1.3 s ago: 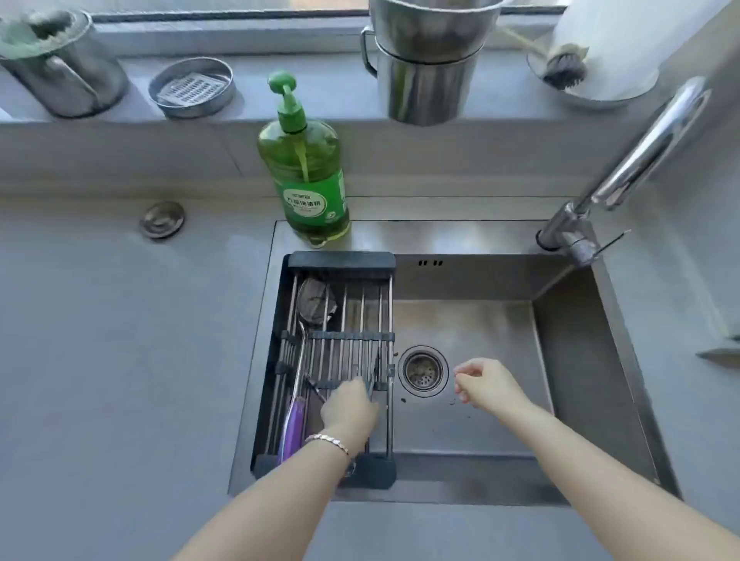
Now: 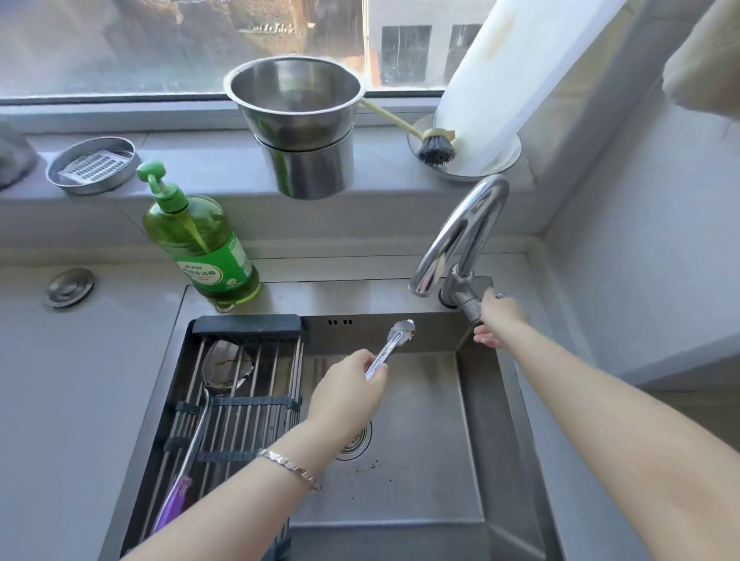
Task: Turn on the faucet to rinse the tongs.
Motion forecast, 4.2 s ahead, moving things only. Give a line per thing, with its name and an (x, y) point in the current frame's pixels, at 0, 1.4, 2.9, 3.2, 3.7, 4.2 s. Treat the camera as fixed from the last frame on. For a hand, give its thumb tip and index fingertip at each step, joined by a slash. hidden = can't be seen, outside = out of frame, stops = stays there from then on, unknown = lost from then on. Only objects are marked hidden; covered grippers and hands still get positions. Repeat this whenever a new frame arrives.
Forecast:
metal tongs: (383, 355) (357, 378) (333, 384) (340, 397) (341, 400) (379, 379)
left hand: (379, 360)/(380, 369) (350, 394)/(347, 409) (311, 360)/(324, 396) (328, 385)/(336, 399) (321, 372)/(331, 390) (366, 362)/(392, 399)
right hand: (491, 290)/(478, 321) (379, 328)/(361, 345) (372, 366)/(366, 368) (385, 342)/(375, 352) (377, 341)/(371, 347) (386, 334)/(374, 339)

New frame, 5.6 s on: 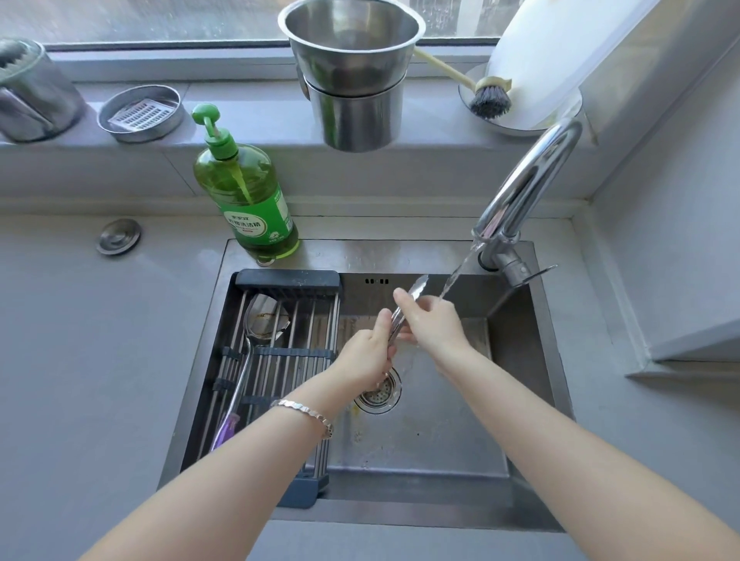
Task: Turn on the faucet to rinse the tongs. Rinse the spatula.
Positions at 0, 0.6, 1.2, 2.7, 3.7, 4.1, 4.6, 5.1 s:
metal tongs: (400, 317) (447, 412) (435, 435) stops
steel spatula with purple handle: (239, 385) (239, 385) (239, 385) (284, 374) (320, 384) (320, 375) (308, 371) (321, 389)
left hand: (388, 305)/(393, 353) (382, 371)/(390, 376) (358, 390)/(367, 389) (293, 370)/(273, 370) (355, 379)/(323, 390) (342, 374)/(321, 380) (330, 370)/(308, 383) (336, 389)/(316, 408)
right hand: (391, 291)/(394, 311) (423, 378)/(473, 387) (445, 407)/(447, 400) (415, 363)/(401, 325) (421, 383)/(409, 320) (406, 384)/(392, 339) (429, 389)/(408, 362) (436, 365)/(427, 354)

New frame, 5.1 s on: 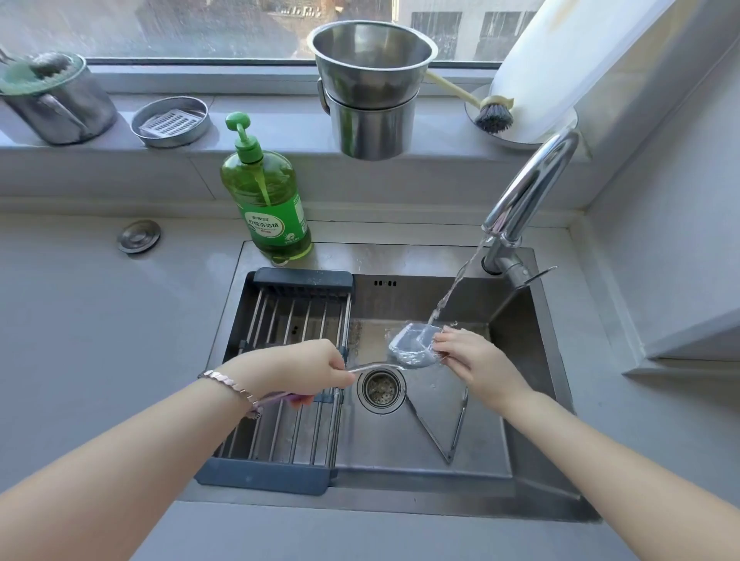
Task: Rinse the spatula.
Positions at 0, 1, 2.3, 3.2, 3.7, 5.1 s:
steel spatula with purple handle: (338, 375) (374, 365) (411, 358) (415, 301) (382, 278) (468, 332)
left hand: (353, 374)/(333, 392) (380, 355)/(362, 390) (421, 339)/(429, 373) (387, 241)/(409, 250) (317, 236)/(339, 233) (456, 282)/(474, 287)
right hand: (445, 358)/(435, 347) (418, 303)/(426, 279) (429, 309)/(422, 308) (424, 320)/(419, 335) (413, 291)/(428, 306) (527, 315)/(529, 310)

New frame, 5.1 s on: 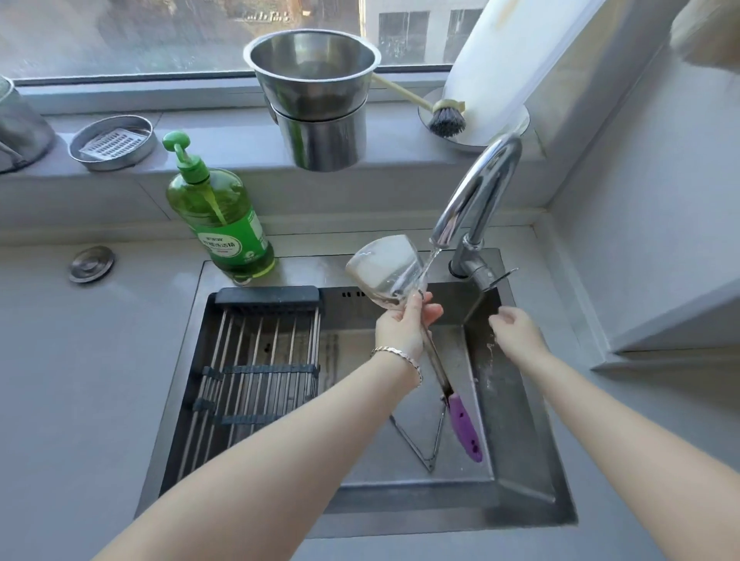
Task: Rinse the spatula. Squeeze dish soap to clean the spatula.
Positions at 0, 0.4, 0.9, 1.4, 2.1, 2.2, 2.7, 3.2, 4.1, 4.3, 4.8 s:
steel spatula with purple handle: (429, 345) (394, 353) (388, 355) (453, 378) (385, 354) (372, 341) (333, 323) (331, 255) (345, 249) (345, 248) (340, 245)
green dish soap pump bottle: (221, 220) (221, 220) (221, 220) (221, 220) (221, 220) (221, 220) (221, 220) (224, 219) (271, 226) stops
left hand: (416, 293)/(432, 298) (368, 302)/(385, 303) (345, 326)/(360, 329) (319, 372)/(311, 355) (251, 291)/(233, 294) (235, 289)/(215, 291) (213, 232)/(219, 230) (209, 133)/(201, 148) (258, 140)/(263, 158) (257, 142)/(263, 160) (252, 139)/(259, 158)
right hand: (493, 319)/(496, 313) (482, 267)/(499, 255) (379, 358)/(378, 369) (424, 365)/(422, 369) (348, 350)/(342, 345) (344, 361)/(334, 350) (268, 288)/(278, 291) (299, 245)/(298, 244) (296, 235)/(292, 233) (298, 236)/(296, 232) (291, 234)/(287, 230)

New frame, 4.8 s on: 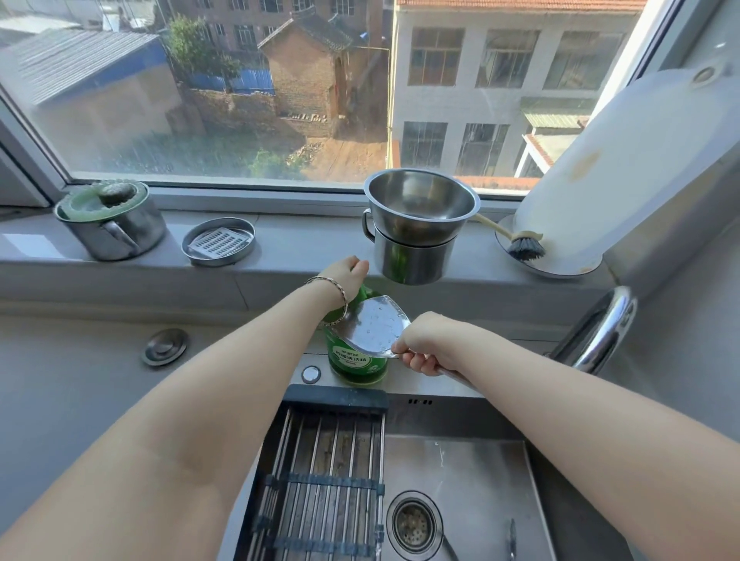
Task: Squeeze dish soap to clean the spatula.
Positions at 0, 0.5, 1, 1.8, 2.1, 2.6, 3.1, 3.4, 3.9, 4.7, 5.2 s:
steel spatula with purple handle: (453, 374) (460, 383) (451, 486) (399, 501) (386, 497) (398, 512) (392, 504) (395, 507) (394, 507) (414, 516) (477, 524)
left hand: (365, 260)/(362, 273) (364, 258)/(360, 261) (438, 436)/(447, 457) (435, 488)/(415, 480) (426, 484)/(406, 478) (440, 501)/(415, 494) (434, 490)/(404, 490) (435, 493)/(406, 492) (433, 489)/(407, 492) (442, 501)/(419, 507) (479, 538)/(488, 539)
right hand: (398, 354)/(404, 355) (406, 361)/(410, 362) (427, 425)/(422, 425) (493, 542)/(461, 455) (475, 536)/(468, 447) outside/(476, 440) (491, 537)/(497, 468) (497, 536)/(503, 487) (510, 548)/(514, 533) outside/(473, 464) (502, 452)/(494, 454)

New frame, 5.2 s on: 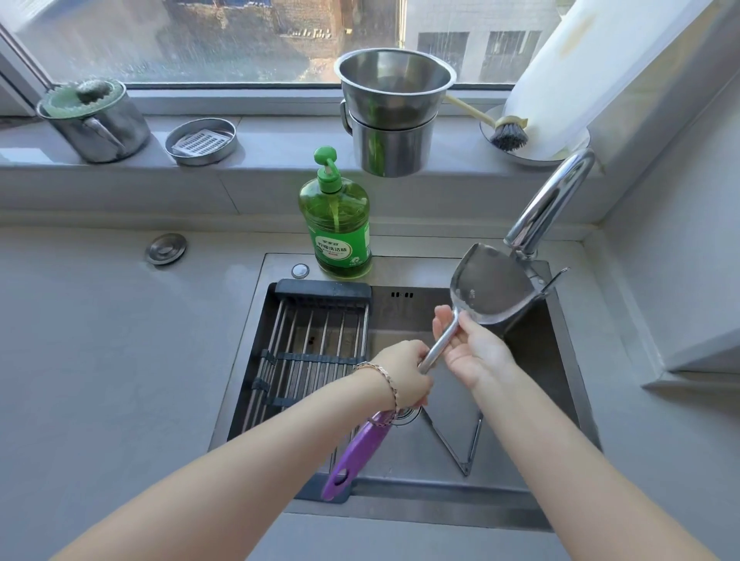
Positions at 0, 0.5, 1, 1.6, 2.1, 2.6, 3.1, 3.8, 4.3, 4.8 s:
steel spatula with purple handle: (427, 363) (433, 360) (442, 362) (442, 346) (437, 360) (389, 349) (332, 240) (338, 235) (355, 244) (406, 314)
left hand: (427, 371)/(433, 371) (414, 408)/(395, 408) (405, 416)/(395, 412) (401, 410)/(394, 408) (399, 421)/(389, 416) (351, 368)/(341, 362) (292, 222)/(293, 222) (297, 206)/(297, 214) (307, 248)/(300, 252) (360, 330)/(353, 331)
right hand: (456, 312)/(447, 311) (430, 338)/(424, 342) (475, 322)/(471, 324) (455, 390)/(422, 342) (495, 375)/(466, 322) (441, 345)/(413, 333) (331, 160)/(324, 194) (326, 162)/(323, 172) (398, 197)/(372, 209) (422, 284)/(428, 322)

